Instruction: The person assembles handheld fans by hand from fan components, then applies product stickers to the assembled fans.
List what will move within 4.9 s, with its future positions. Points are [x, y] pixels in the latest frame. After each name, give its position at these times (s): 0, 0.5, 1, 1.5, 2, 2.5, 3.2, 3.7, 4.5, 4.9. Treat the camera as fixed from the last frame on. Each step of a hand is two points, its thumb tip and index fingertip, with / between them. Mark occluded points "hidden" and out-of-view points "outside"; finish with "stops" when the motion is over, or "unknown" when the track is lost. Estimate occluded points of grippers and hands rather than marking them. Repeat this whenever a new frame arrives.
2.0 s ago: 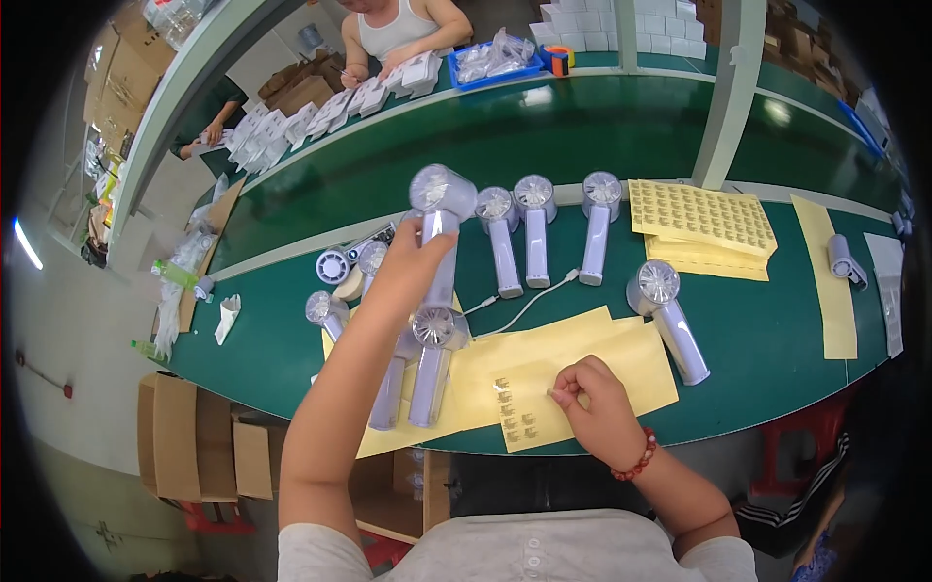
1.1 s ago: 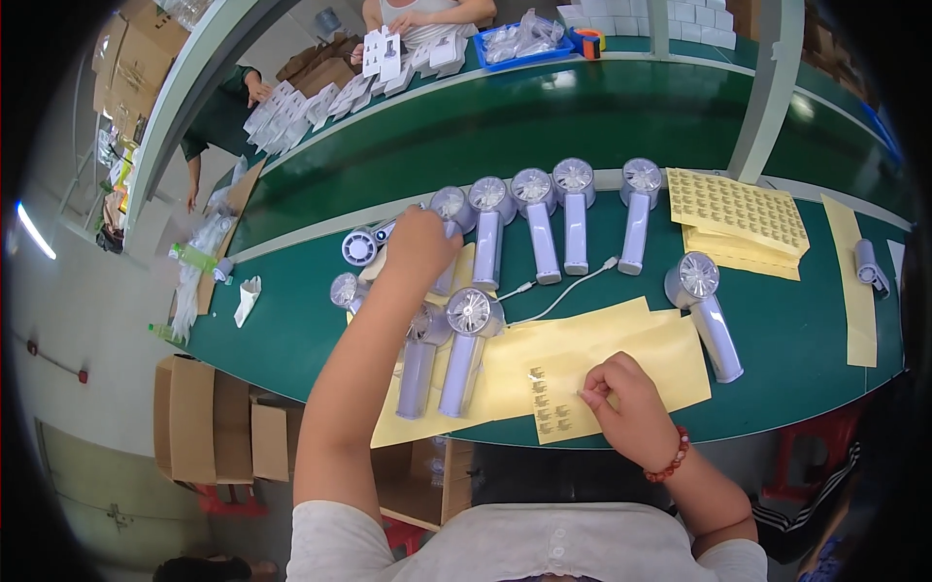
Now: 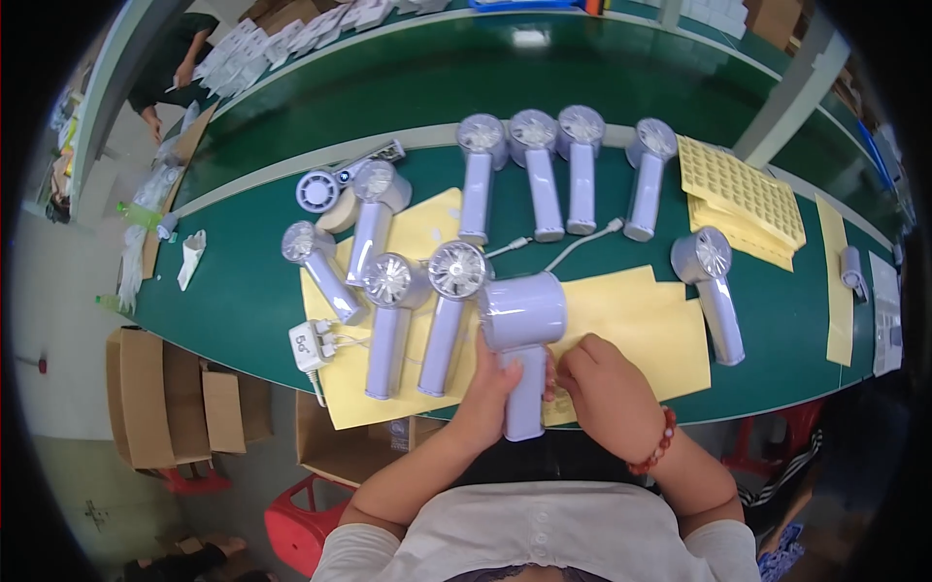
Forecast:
lavender handheld fan: [523, 349] [554, 346] [530, 339] [504, 342] [495, 332] [525, 342] [525, 340] [513, 353] [410, 152] [419, 166]
small clear sticker: hidden hidden hidden hidden hidden hidden hidden hidden [572, 385] [617, 369]
left hand: [519, 358]/[515, 320] [549, 356]/[537, 312] [523, 347]/[518, 310] [484, 340]/[519, 343] [482, 336]/[498, 323] [511, 342]/[515, 316] [513, 341]/[510, 312] [523, 370]/[522, 336] [435, 158]/[386, 141] [474, 152]/[434, 112]
right hand: [571, 380]/[573, 375] [587, 397]/[587, 389] [581, 394]/[584, 385] [572, 395]/[560, 383] [570, 414]/[572, 407] [554, 428]/[555, 416] [544, 423]/[546, 411] [576, 390]/[582, 383] [581, 388]/[582, 380] [622, 369]/[627, 362]

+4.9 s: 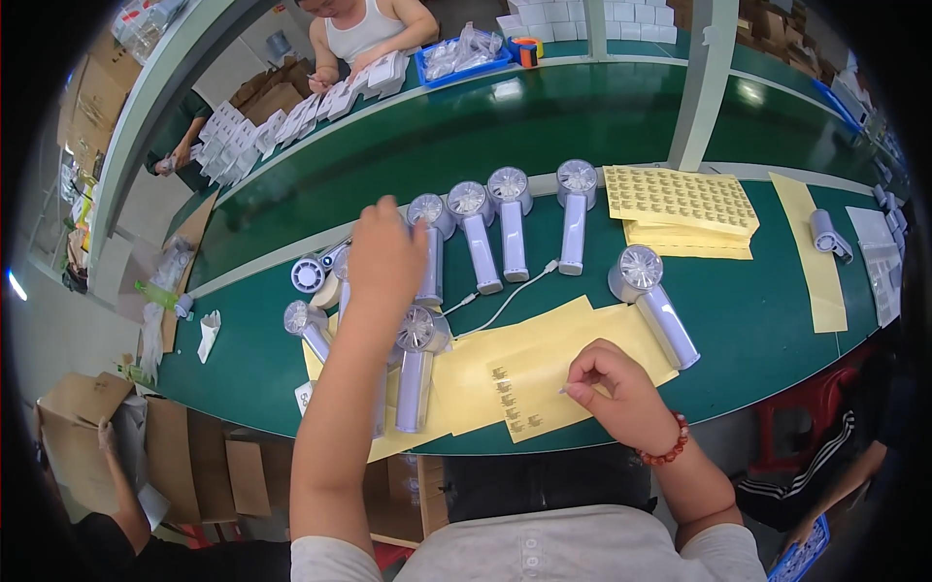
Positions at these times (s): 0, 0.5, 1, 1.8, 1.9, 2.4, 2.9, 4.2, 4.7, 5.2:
lavender handheld fan: [476, 234] [469, 228] [497, 369] [507, 368] [508, 369] [492, 372] [492, 375] [444, 334] [458, 219] [462, 229]
lavender handheld fan: [511, 221] [511, 221] [511, 221] [511, 221] [511, 221] [511, 221] [511, 221] [511, 221] [511, 221] [524, 200]
small clear sticker: [564, 391] [554, 398] [536, 400] [529, 422] [528, 425] [523, 441] [520, 438] hidden hidden hidden
left hand: [420, 227]/[384, 199] [477, 237]/[452, 245] [504, 402]/[502, 354] [515, 378]/[518, 349] [515, 377]/[520, 349] [501, 372]/[509, 352] [502, 373]/[508, 351] [466, 333]/[469, 310] [487, 227]/[468, 227] [547, 230]/[511, 200]
right hand: [568, 390]/[573, 384] [564, 398]/[570, 392] [548, 398]/[551, 392] [574, 413]/[568, 402] [577, 421]/[572, 411] [536, 440]/[534, 430] [530, 434]/[531, 426] [551, 416]/[554, 410] [555, 414]/[560, 408] [565, 408]/[570, 403]

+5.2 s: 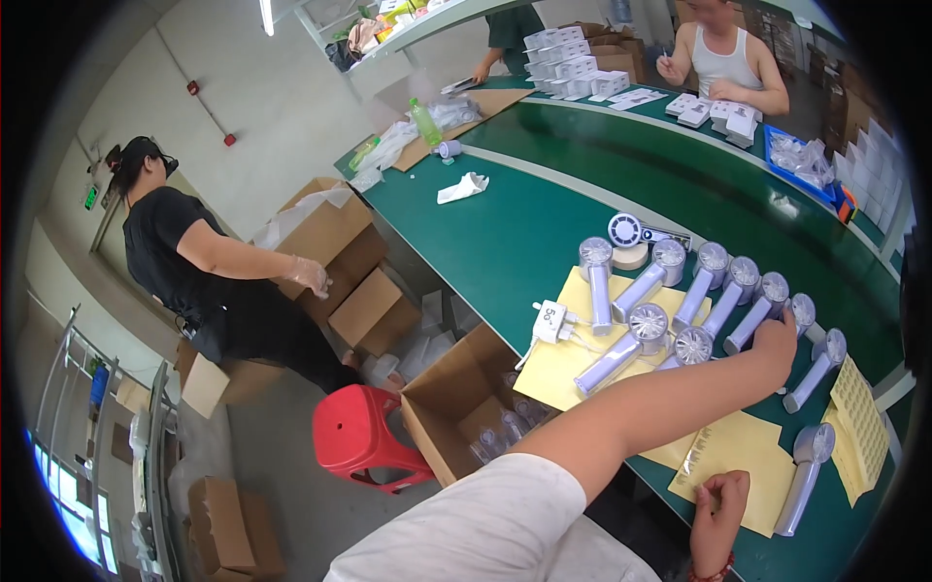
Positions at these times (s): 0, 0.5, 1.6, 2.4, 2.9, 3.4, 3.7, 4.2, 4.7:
lavender handheld fan: [791, 329] [797, 380] [695, 428] [688, 416] [693, 392] [713, 399] [716, 405] [718, 402] [786, 330]
small clear sticker: hidden hidden hidden [696, 437] [703, 454] [686, 471] [682, 473] [683, 467] hidden
left hand: [782, 363]/[780, 319] [776, 417]/[786, 372] [682, 460]/[695, 430] [673, 445]/[691, 429] [688, 417]/[693, 410] [715, 416]/[714, 387] [719, 423]/[719, 392] [721, 418]/[722, 398] [790, 348]/[775, 322]
right hand: [703, 496]/[712, 496] [704, 499]/[714, 492] [712, 444]/[717, 440] [703, 440]/[709, 436] [706, 468]/[713, 461] [692, 477]/[702, 469] [689, 481]/[699, 472] [687, 482]/[694, 473] [754, 500]/[761, 499]

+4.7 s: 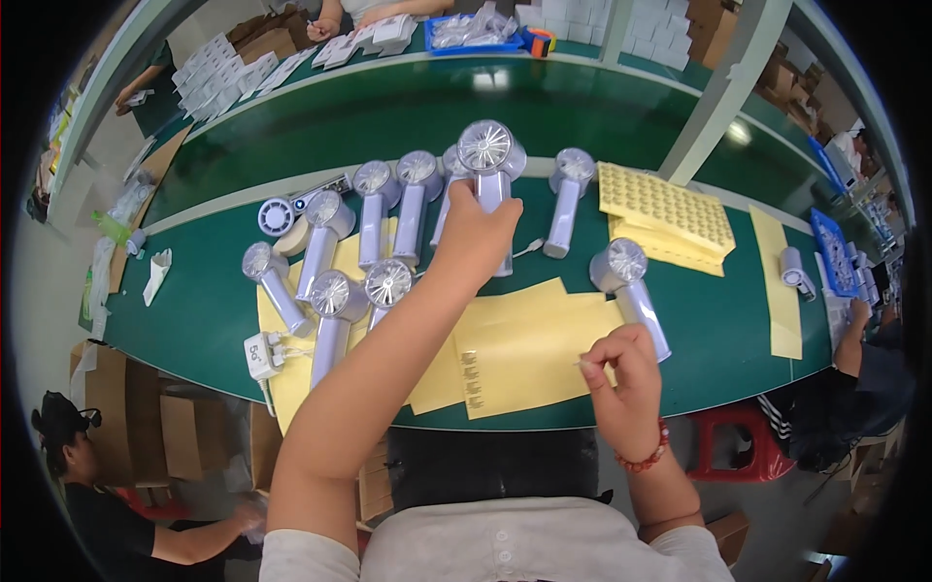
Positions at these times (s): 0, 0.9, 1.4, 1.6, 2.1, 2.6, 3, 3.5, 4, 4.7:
lavender handheld fan: [568, 201] [561, 191] [478, 311] [437, 375] [435, 372] [419, 361] [437, 309] [469, 317] [464, 306] [478, 303]
small clear sticker: hidden hidden hidden hidden hidden [476, 375] [496, 404] [487, 396] [498, 390] [519, 391]
left hand: [510, 202]/[480, 188] [572, 217]/[544, 197] [494, 340]/[471, 295] [449, 399]/[446, 347] [442, 394]/[443, 350] [411, 369]/[442, 353] [439, 309]/[434, 290] [467, 313]/[464, 293] [457, 300]/[455, 289] [477, 295]/[471, 287]
right hand: [585, 363]/[592, 359] [567, 391]/[570, 385] [520, 369]/[524, 360] [489, 359]/[492, 350] [484, 350]/[485, 344] [485, 376]/[486, 367] [505, 397]/[509, 388] [502, 400]/[504, 388] [505, 400]/[511, 382] [526, 397]/[533, 383]

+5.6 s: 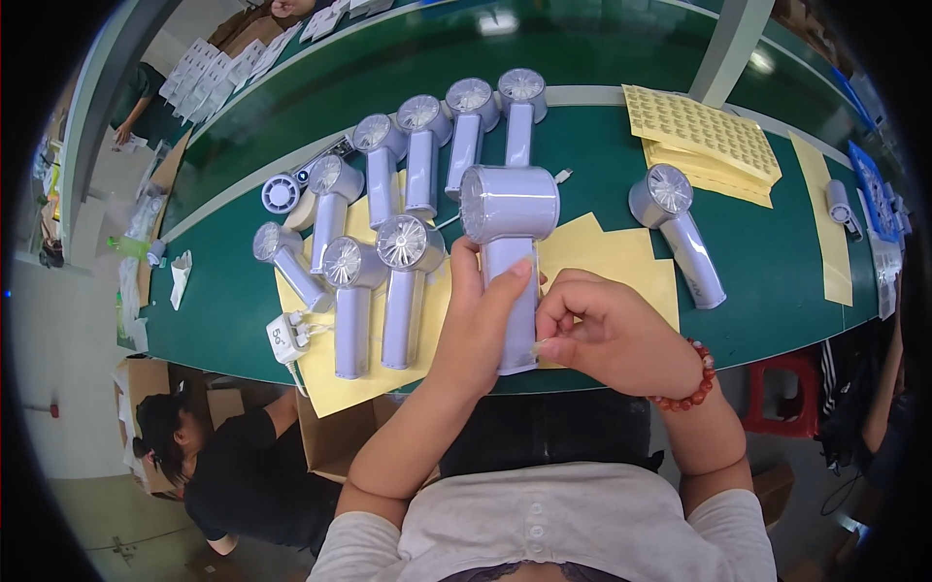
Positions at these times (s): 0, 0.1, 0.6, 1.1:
lavender handheld fan: [511, 262] [509, 261] [453, 257] [400, 247]
small clear sticker: [533, 349] [530, 352] [480, 353] [428, 348]
left hand: [521, 258]/[504, 236] [520, 259]/[502, 237] [457, 252]/[452, 231] [412, 248]/[407, 219]
right hand: [544, 355]/[549, 341] [541, 355]/[548, 342] [552, 329]/[554, 320] [500, 311]/[505, 309]

